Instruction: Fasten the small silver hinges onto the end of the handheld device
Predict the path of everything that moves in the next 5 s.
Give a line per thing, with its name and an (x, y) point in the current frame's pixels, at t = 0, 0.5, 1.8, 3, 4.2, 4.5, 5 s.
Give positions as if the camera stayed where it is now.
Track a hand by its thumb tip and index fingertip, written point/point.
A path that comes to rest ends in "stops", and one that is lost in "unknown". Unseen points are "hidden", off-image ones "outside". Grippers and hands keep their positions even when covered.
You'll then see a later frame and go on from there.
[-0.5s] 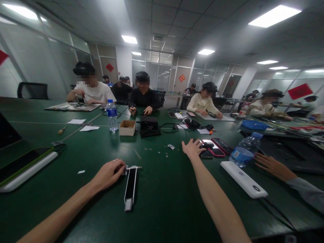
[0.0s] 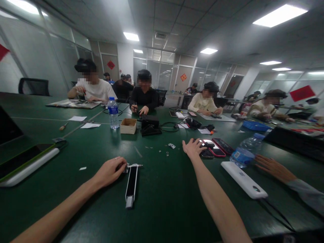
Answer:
small silver hinge: (172, 146) (172, 146) (172, 146) (142, 163) (142, 169) stops
right hand: (184, 141)/(193, 139) (184, 141)/(191, 138) (177, 140)/(176, 139) (142, 163)/(140, 165) (141, 168)/(140, 167) (143, 167)/(142, 167) (145, 167)/(143, 167)

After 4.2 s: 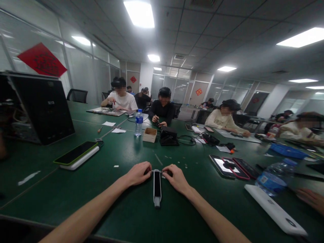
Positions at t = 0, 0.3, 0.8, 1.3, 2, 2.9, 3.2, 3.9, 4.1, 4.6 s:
right hand: (164, 173)/(162, 172) (165, 173)/(164, 172) (167, 173)/(166, 173) (178, 166)/(176, 165) (185, 163)/(184, 164) (167, 173)/(164, 172) (166, 172)/(164, 172) (185, 160)/(183, 158) (189, 159)/(187, 156) (187, 158)/(185, 160)

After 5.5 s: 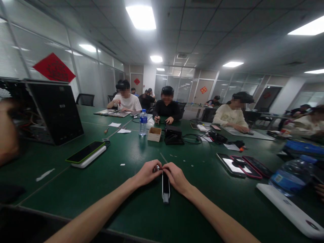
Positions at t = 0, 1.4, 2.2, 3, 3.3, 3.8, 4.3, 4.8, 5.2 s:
right hand: (165, 169)/(161, 170) (172, 171)/(172, 172) (172, 172)/(171, 172) (173, 170)/(171, 171) (184, 161)/(182, 158) (181, 165)/(179, 165) (174, 170)/(174, 170) stops

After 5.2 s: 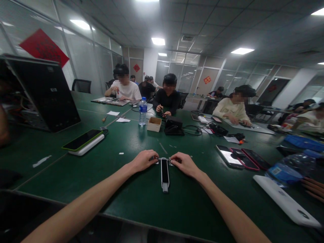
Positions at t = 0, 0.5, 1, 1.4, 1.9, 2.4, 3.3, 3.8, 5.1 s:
right hand: (172, 161)/(171, 161) (172, 162)/(171, 161) (172, 160)/(171, 161) (171, 162)/(171, 161) (172, 160)/(169, 160) (172, 162)/(170, 161) (172, 160)/(171, 161) (172, 161)/(171, 161) (189, 155)/(185, 154)

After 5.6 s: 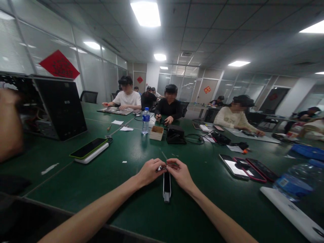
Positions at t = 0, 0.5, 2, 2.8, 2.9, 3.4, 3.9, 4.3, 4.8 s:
left hand: (165, 170)/(165, 167) (158, 166)/(159, 165) (159, 168)/(160, 167) (160, 167)/(160, 167) (160, 167)/(160, 167) (160, 166)/(160, 167) (160, 163)/(160, 167) stops
right hand: (166, 167)/(167, 162) (176, 167)/(175, 167) (174, 169)/(173, 170) (174, 170)/(173, 170) (174, 169)/(173, 170) (176, 168)/(173, 169) (177, 166)/(175, 168) (177, 166)/(175, 168) (170, 168)/(171, 168)

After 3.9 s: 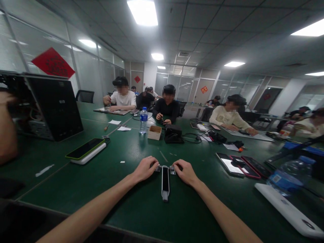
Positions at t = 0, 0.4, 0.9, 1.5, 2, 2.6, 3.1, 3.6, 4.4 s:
white and black handheld device: (166, 182) (166, 183) (165, 182) (181, 171) (209, 162) (207, 154) stops
small silver hinge: (158, 169) (158, 169) (158, 169) (173, 159) (200, 153) (199, 146) (199, 146) (199, 146) (197, 147)
left hand: (159, 163)/(158, 167) (158, 163)/(158, 167) (158, 162)/(158, 167) (153, 161)/(154, 163) (144, 163)/(144, 164) (148, 168)/(148, 170) (148, 171)/(149, 173) stops
right hand: (175, 166)/(173, 168) (175, 166)/(173, 168) (168, 168)/(169, 167) (179, 165)/(180, 162) (201, 153)/(203, 154) (203, 148)/(200, 145) (203, 148)/(201, 146) (202, 147)/(200, 146) (201, 148)/(198, 146)

